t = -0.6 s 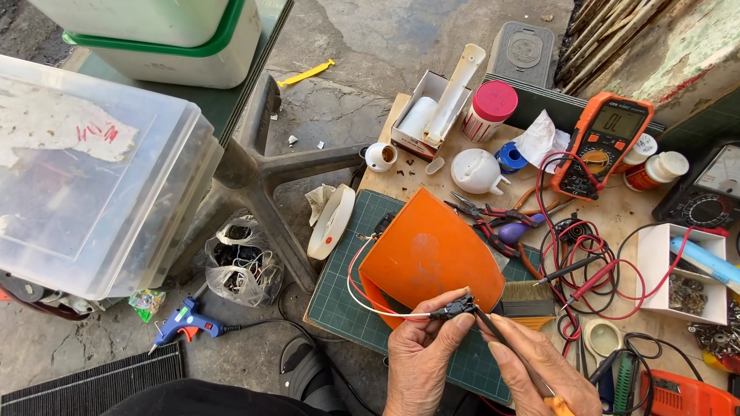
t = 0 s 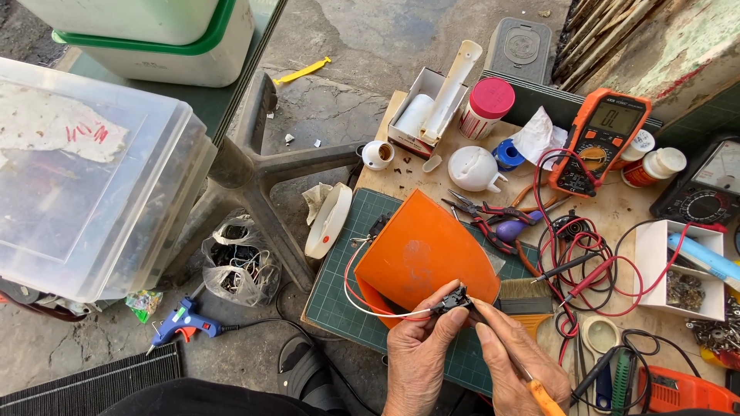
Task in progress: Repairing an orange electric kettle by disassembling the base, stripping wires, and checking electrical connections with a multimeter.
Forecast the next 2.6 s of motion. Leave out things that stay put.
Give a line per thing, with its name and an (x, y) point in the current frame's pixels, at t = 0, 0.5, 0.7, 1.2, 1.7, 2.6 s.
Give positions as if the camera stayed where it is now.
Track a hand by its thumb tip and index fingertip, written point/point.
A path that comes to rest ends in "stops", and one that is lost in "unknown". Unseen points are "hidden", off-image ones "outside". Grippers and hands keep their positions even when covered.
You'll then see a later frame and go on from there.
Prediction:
small black switch with red and white wires: (452, 300) (448, 295) (453, 298) (469, 322) (465, 325) (466, 333)
orange-handled metal tool: (532, 382) (520, 375) (531, 383) outside (538, 291) (523, 295)
left hand: (462, 311)/(458, 283) (454, 304)/(455, 280) (455, 305)/(461, 286) (458, 322)/(468, 308) (457, 332)/(465, 311) (463, 346)/(470, 314)
right hand: (483, 325)/(476, 302) (474, 324)/(469, 298) (483, 328)/(476, 302) (508, 360)/(497, 331) (528, 305)/(523, 338) (489, 342)/(474, 317)

